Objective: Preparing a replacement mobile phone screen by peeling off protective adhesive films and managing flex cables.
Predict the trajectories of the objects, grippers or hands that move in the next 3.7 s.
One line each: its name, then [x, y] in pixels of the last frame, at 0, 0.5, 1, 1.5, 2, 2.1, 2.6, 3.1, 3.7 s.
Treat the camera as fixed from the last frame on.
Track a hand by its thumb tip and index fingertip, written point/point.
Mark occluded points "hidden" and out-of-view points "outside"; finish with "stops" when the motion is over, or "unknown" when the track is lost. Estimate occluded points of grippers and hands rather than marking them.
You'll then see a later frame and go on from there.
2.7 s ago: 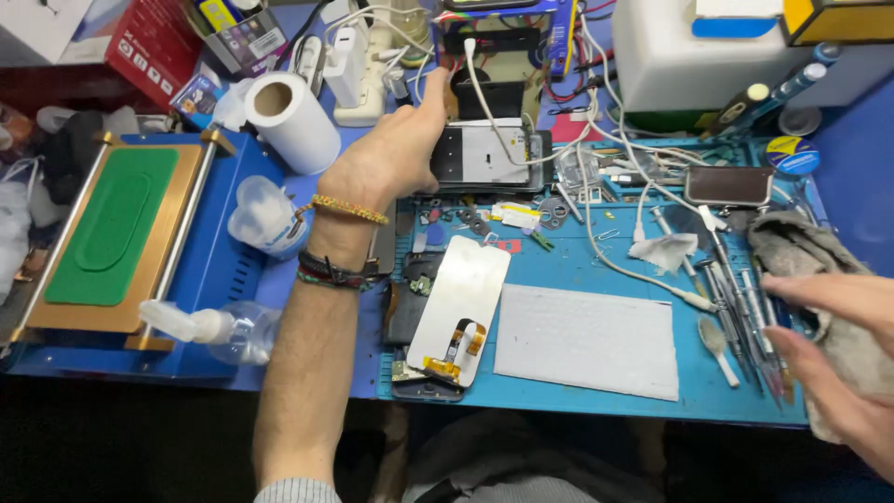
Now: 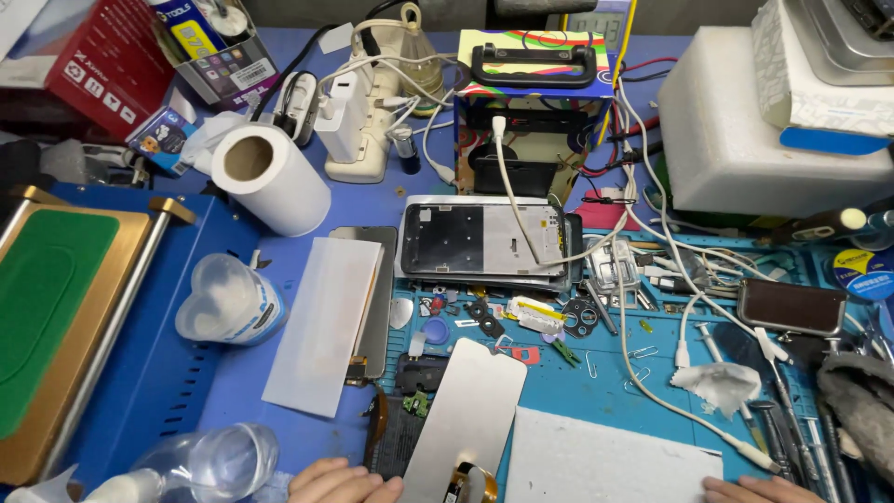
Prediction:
silver-backed phone screen with orange flex cable: [464, 426] [464, 426] [464, 426] [470, 435] [478, 402] [477, 399] [455, 419] [610, 417] [629, 433]

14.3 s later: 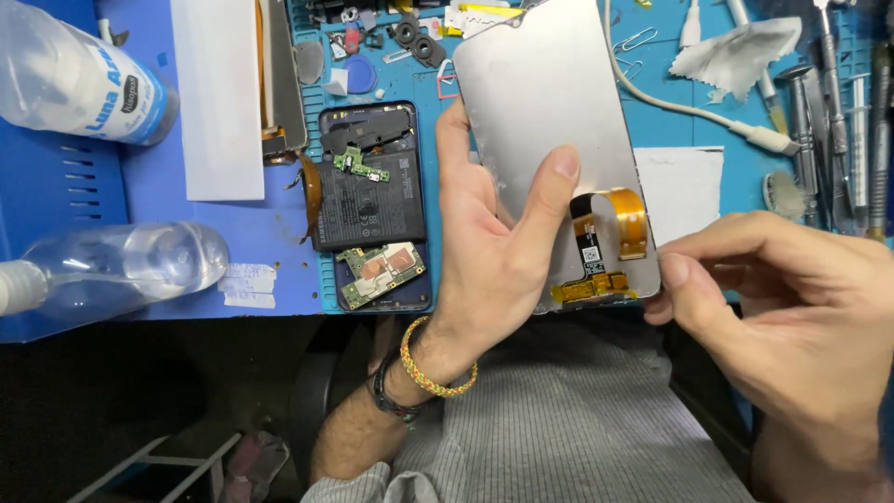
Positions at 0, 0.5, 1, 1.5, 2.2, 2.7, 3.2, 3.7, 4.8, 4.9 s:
silver-backed phone screen with orange flex cable: [556, 156] [540, 150] [537, 149] [518, 140] [540, 149] [546, 159] [545, 158] [554, 162] [551, 160] [542, 156]
left hand: [565, 157]/[509, 95] [550, 150]/[486, 90] [546, 152]/[487, 98] [519, 139]/[468, 87] [544, 152]/[484, 97] [554, 162]/[491, 103] [548, 158]/[498, 104] [557, 161]/[509, 104] [555, 165]/[506, 106] [545, 155]/[497, 95]
right hand: [662, 250]/[666, 262] [651, 243]/[652, 242] [655, 235]/[656, 241] [645, 278]/[646, 293] [651, 218]/[651, 224] [658, 200]/[657, 203] [645, 180]/[651, 195] [649, 176]/[658, 197] [645, 195]/[662, 214] [648, 207]/[653, 222]

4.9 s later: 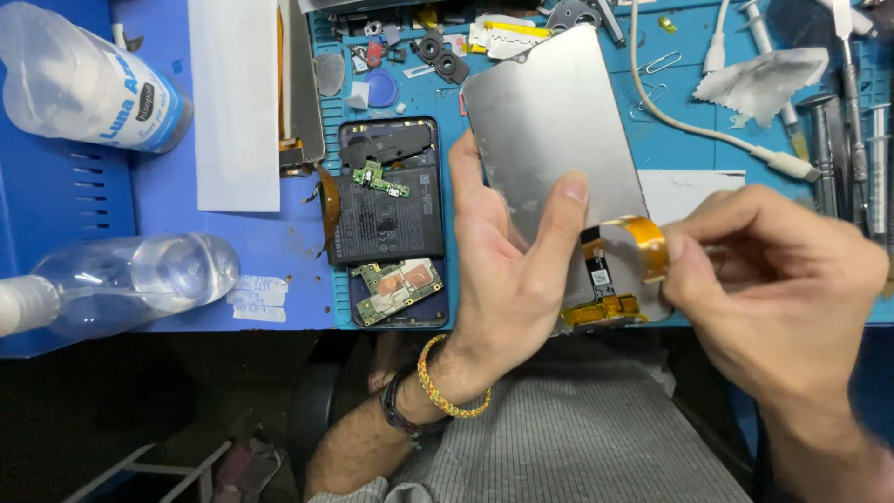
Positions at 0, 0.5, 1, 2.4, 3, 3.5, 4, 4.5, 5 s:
silver-backed phone screen with orange flex cable: [564, 179] [575, 180] [576, 181] [567, 187] [562, 187] [570, 187] [569, 185] [575, 193] [580, 193]
left hand: [573, 181]/[522, 118] [576, 179]/[535, 119] [578, 183]/[532, 122] [587, 198]/[524, 138] [571, 192]/[517, 124] [581, 190]/[527, 130] [579, 185]/[528, 126] [576, 193]/[535, 125] [598, 209]/[538, 139]
right hand: [668, 231]/[674, 246] [728, 211]/[684, 198] [728, 193]/[735, 158] [662, 232]/[678, 253] [657, 235]/[672, 256] [656, 230]/[673, 250] [654, 230]/[678, 256] [769, 191]/[752, 193] [667, 239]/[668, 242]

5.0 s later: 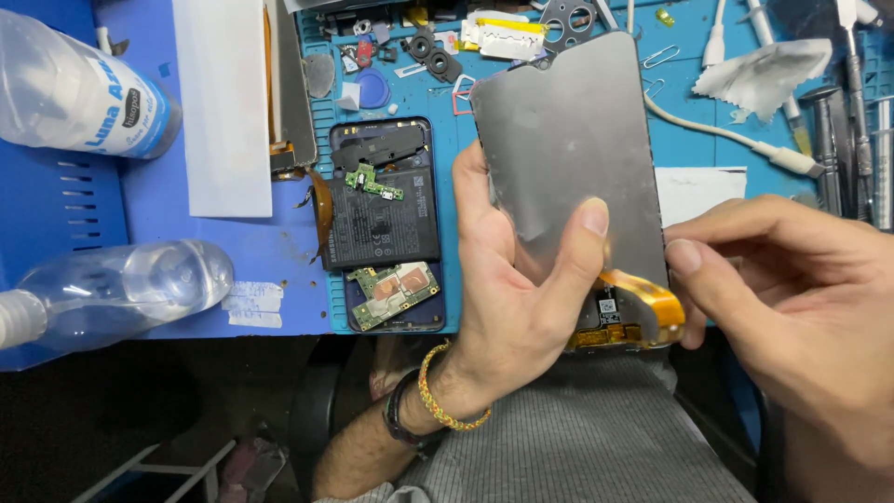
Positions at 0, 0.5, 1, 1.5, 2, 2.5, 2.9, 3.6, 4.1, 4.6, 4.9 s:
silver-backed phone screen with orange flex cable: [577, 196] [582, 197] [587, 200] [606, 211] [596, 210] [593, 205] [594, 200] [595, 213] [589, 202] [578, 205] [589, 216]
left hand: [594, 214]/[534, 141] [602, 221]/[543, 147] [609, 216]/[555, 147] [618, 217]/[567, 145] [601, 199]/[566, 134] [609, 216]/[550, 144] [618, 229]/[556, 158] [600, 202]/[567, 142] [611, 219]/[550, 148] [600, 212]/[541, 148] [614, 225]/[557, 159]
right hand: [667, 241]/[668, 243] [676, 227]/[670, 234] [632, 252]/[682, 268] [693, 233]/[705, 258] [785, 234]/[797, 294] [690, 218]/[675, 226] [688, 217]/[680, 238] [712, 218]/[776, 172] [677, 257]/[684, 260] [664, 220]/[678, 234] [680, 205]/[699, 228]

